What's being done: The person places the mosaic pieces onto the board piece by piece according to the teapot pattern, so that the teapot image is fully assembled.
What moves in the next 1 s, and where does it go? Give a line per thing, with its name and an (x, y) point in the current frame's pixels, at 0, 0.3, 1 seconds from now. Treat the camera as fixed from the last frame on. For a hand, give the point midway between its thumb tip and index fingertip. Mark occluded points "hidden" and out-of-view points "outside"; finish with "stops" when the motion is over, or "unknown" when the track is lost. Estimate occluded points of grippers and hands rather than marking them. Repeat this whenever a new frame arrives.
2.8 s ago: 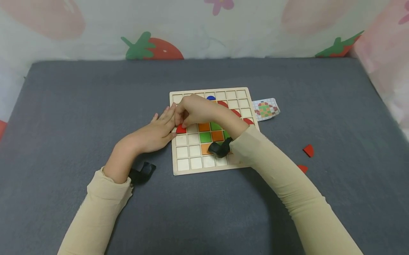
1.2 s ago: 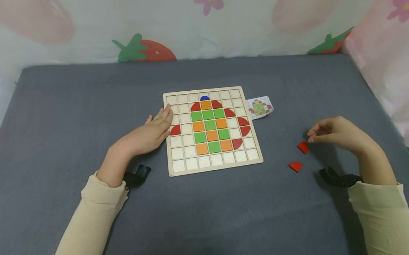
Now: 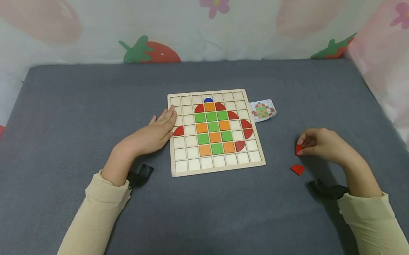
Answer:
red quarter-circle mosaic piece: (298, 149) (289, 146) hidden
right hand: (288, 149) (281, 145) unknown

